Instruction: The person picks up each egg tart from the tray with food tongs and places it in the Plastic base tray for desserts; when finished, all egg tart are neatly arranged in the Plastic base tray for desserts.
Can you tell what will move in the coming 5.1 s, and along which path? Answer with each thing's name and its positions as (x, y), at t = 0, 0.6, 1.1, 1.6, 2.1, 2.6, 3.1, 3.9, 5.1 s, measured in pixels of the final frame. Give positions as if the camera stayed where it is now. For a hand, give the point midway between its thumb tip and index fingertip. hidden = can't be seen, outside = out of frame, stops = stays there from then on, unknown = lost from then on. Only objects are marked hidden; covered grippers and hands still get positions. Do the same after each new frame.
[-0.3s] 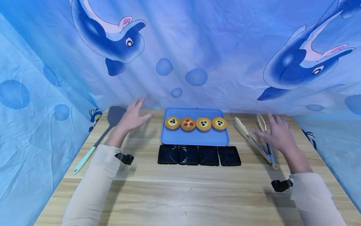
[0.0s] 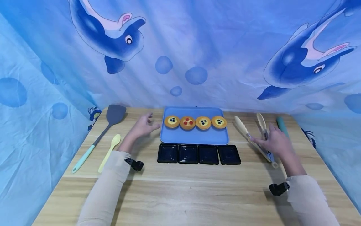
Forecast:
metal tongs with cream tips: (258, 138) (257, 137) (257, 137) (257, 132) (246, 126) (240, 125) (240, 125) (253, 131) (259, 153)
egg tart with blueberries: (219, 122) (219, 122) (219, 122) (219, 122) (219, 122) (219, 122) (219, 122) (227, 129) (232, 153)
left hand: (152, 118) (159, 129) stops
right hand: (259, 132) (254, 139) (254, 140) (253, 135) (245, 127) (238, 125) (238, 125) (250, 132) (256, 155)

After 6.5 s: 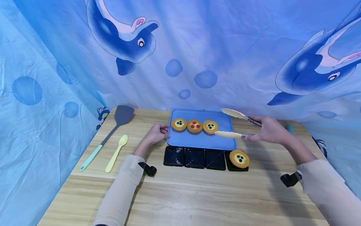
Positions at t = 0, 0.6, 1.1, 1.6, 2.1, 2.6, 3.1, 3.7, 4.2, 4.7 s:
metal tongs with cream tips: (246, 128) (234, 129) (231, 129) (230, 129) (233, 127) (236, 127) (240, 133) (249, 142) (248, 150) (244, 154)
egg tart with blueberries: (210, 127) (210, 127) (210, 127) (210, 126) (213, 124) (214, 126) (215, 131) (221, 141) (221, 150) (218, 155)
right hand: (244, 127) (230, 130) (228, 130) (228, 130) (230, 128) (233, 128) (236, 135) (245, 144) (245, 152) (241, 156)

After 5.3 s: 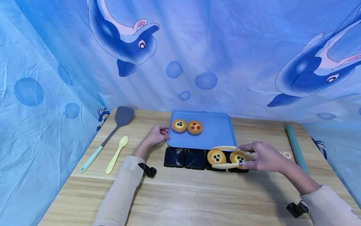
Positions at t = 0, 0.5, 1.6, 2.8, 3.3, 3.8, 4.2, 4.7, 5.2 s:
metal tongs with cream tips: (241, 157) (241, 157) (241, 146) (224, 123) (220, 122) (214, 126) (212, 127) (213, 127) (215, 125)
right hand: (239, 158) (238, 159) (238, 146) (221, 123) (216, 123) (211, 127) (210, 128) (210, 128) (212, 125)

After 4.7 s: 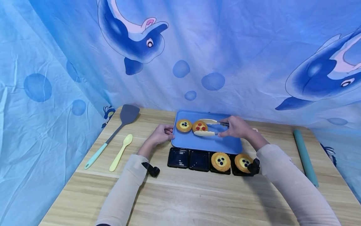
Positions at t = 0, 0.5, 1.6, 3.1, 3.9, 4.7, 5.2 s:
metal tongs with cream tips: (219, 128) (221, 126) (229, 136) (224, 154) (223, 154) (226, 138) (219, 124)
egg tart with red berries: (200, 127) (201, 125) (204, 137) (200, 156) stops
right hand: (216, 129) (218, 127) (226, 138) (220, 154) (220, 155) (223, 139) (216, 124)

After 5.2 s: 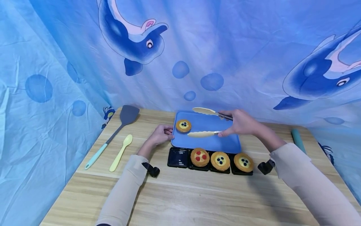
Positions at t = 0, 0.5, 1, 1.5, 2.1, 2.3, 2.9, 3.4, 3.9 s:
metal tongs with cream tips: (218, 124) (212, 122) (209, 124) (204, 126) (203, 127) (203, 127) (207, 124) (213, 121) (213, 128)
egg tart with blueberries: (184, 126) (184, 126) (184, 126) (184, 126) (184, 125) (183, 125) (187, 121) (190, 119) (186, 129)
right hand: (216, 124) (208, 123) (205, 124) (200, 127) (199, 127) (199, 128) (203, 124) (209, 122) (208, 129)

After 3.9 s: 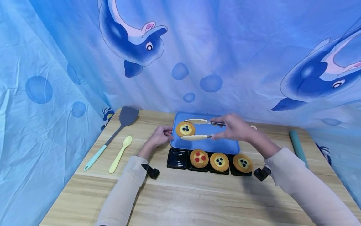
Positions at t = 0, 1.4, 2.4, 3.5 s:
metal tongs with cream tips: (212, 129) (204, 147) (201, 150) (241, 144)
egg tart with blueberries: (186, 130) (178, 151) (177, 155) (176, 156)
right hand: (207, 130) (199, 149) (196, 152) (240, 146)

